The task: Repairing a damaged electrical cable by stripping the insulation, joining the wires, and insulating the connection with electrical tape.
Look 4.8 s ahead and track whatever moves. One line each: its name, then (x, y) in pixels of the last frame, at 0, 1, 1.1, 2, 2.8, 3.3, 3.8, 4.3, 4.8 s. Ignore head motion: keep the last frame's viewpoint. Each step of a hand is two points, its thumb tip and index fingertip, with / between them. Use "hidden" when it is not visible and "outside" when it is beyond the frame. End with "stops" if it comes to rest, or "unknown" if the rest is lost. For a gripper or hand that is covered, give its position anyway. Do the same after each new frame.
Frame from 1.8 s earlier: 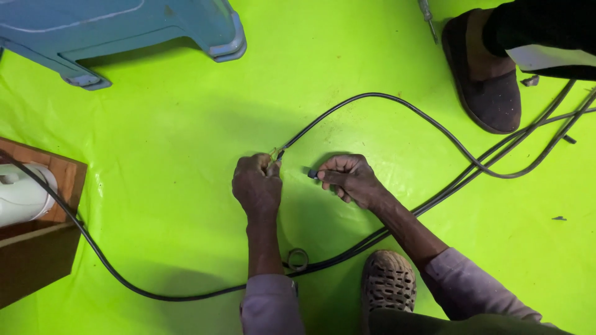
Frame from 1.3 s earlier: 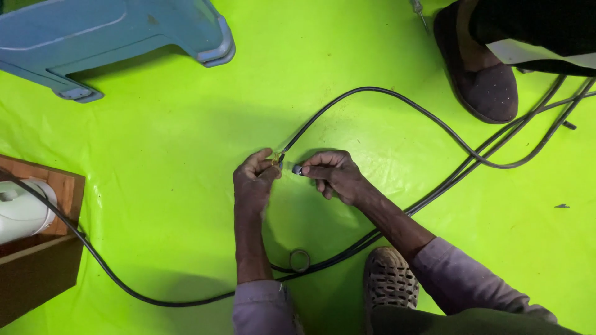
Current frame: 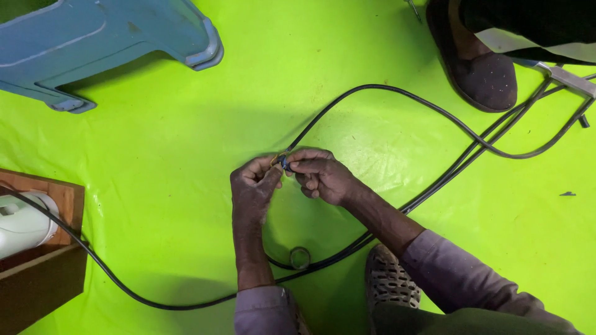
black electrical cable with spliced wires: (282, 158) (278, 159) (279, 159) (285, 161) (287, 166) (291, 166) stops
strip of black electrical tape: (285, 163) (291, 166) (292, 166) (292, 166) (292, 168) (294, 170) (296, 172) (299, 173) (304, 177)
left hand: (279, 170)/(279, 161) (277, 169)/(281, 166) (280, 170)/(283, 167) (284, 173)/(283, 168) (282, 177)/(284, 169) (289, 178)/(288, 168) (289, 178)/(287, 167) (288, 178)/(288, 173) (291, 175)/(291, 172)
right hand: (297, 165)/(289, 161) (304, 152)/(294, 165) (303, 154)/(295, 166) (301, 162)/(297, 166) (295, 172)/(296, 171) (297, 171)/(298, 171) (298, 168)/(297, 168) (300, 171)/(297, 171) (306, 170)/(300, 170)

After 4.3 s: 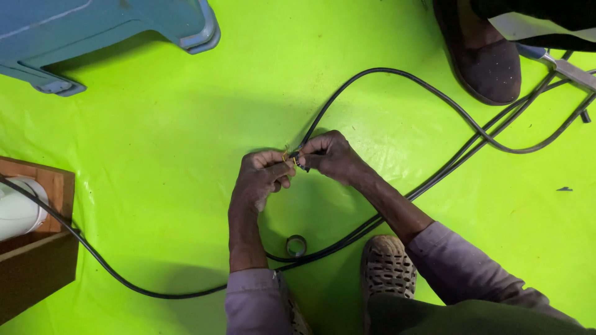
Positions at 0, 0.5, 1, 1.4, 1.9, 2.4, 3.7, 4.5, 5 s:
strip of black electrical tape: (302, 164) (306, 167) (306, 169) (301, 166) (299, 165) (299, 165) (298, 152) stops
left hand: (290, 168)/(290, 163) (293, 165)/(293, 162) (294, 162)/(294, 161) (292, 163)/(290, 155) (292, 164)/(292, 159) (291, 166)/(294, 164) (300, 159)/(293, 156) (293, 165)/(285, 149) (288, 156)/(272, 141)

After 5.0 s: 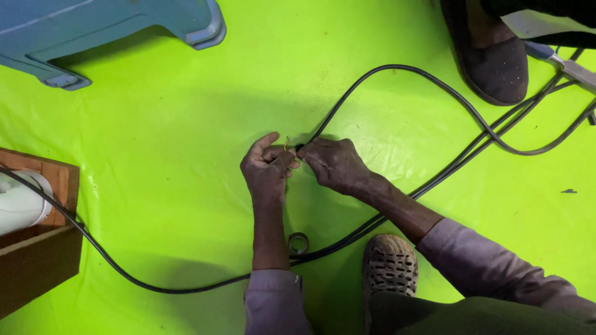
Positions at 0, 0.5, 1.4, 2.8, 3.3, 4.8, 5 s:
black electrical cable with spliced wires: (295, 149) (303, 150) (310, 152) (307, 148) (305, 147) (313, 150) (312, 151)
strip of black electrical tape: (299, 148) (305, 155) (310, 155) hidden (307, 149) hidden hidden
left hand: (291, 154)/(275, 138) (302, 163)/(285, 142) (299, 157)/(290, 146) (304, 154)/(293, 141) (300, 151)/(291, 138) (309, 156)/(302, 139) (309, 156)/(302, 139)
right hand: (303, 153)/(306, 162) (312, 154)/(313, 156) (325, 160)/(324, 152) (311, 153)/(316, 158) (313, 151)/(314, 155) (314, 157)/(316, 161) (314, 156)/(316, 159)

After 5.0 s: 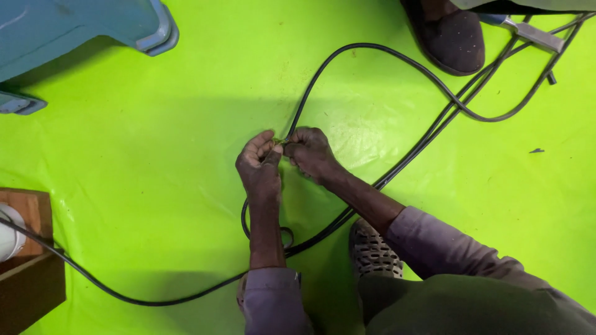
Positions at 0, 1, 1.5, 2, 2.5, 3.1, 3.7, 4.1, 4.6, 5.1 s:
left hand: (281, 148)/(272, 133) (275, 156)/(259, 132) (277, 155)/(258, 133) (274, 152)/(258, 138) (274, 152)/(267, 136) (273, 150)/(263, 133) (278, 155)/(260, 136) (282, 155)/(265, 133) (276, 152)/(263, 134) (280, 155)/(271, 138)
right hand: (286, 148)/(289, 151) (294, 146)/(286, 139) (290, 146)/(281, 141) (290, 154)/(283, 147) (290, 150)/(287, 148) (290, 159)/(290, 159) (289, 160)/(292, 158) (288, 155)/(289, 154) (295, 165)/(293, 162) (295, 146)/(292, 141)

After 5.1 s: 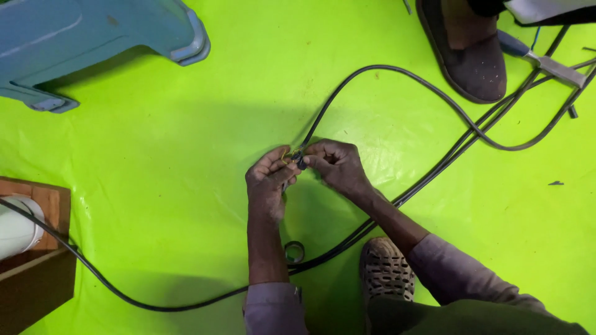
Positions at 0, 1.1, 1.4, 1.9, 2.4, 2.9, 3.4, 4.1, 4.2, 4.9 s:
left hand: (293, 167)/(285, 150) (295, 165)/(293, 155) (295, 163)/(293, 156) (296, 162)/(296, 157) (295, 164)/(294, 158) (292, 163)/(292, 158) (286, 160)/(285, 156) (288, 163)/(285, 160) (290, 163)/(286, 160) (298, 165)/(297, 160)
right hand: (308, 159)/(306, 154) (305, 162)/(306, 159) (305, 162)/(307, 164) (305, 158)/(310, 166) (316, 155)/(306, 152) (308, 167)/(306, 161) (312, 164)/(310, 167) (304, 168)/(303, 169) (306, 167)/(304, 168) (306, 167)/(307, 173)

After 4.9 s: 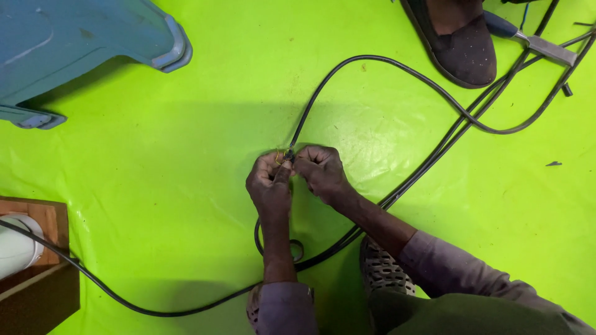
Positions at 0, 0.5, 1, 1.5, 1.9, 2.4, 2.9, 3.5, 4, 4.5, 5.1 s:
black electrical cable with spliced wires: (289, 154) (276, 152) (277, 155) (284, 156) stops
strip of black electrical tape: (289, 156) (277, 155) (278, 158) (285, 158) (282, 159) (287, 161) (287, 159) (285, 161) stops
left hand: (288, 163)/(286, 158) (271, 162)/(267, 155) (275, 165)/(270, 160) (282, 167)/(274, 163) (279, 166)/(271, 160) (280, 168)/(278, 161) (279, 166)/(274, 157) (278, 165)/(273, 159) (276, 166)/(272, 158) (279, 168)/(274, 161) (275, 164)/(277, 164)
right hand: (295, 165)/(297, 171) (294, 160)/(292, 165) (288, 166)/(286, 163) (289, 163)/(291, 158) (302, 148)/(291, 158) (293, 158)/(293, 163) (299, 155)/(296, 165) (290, 170)/(290, 153) (288, 168)/(288, 163) (289, 167)/(292, 165) (293, 158)/(293, 152)

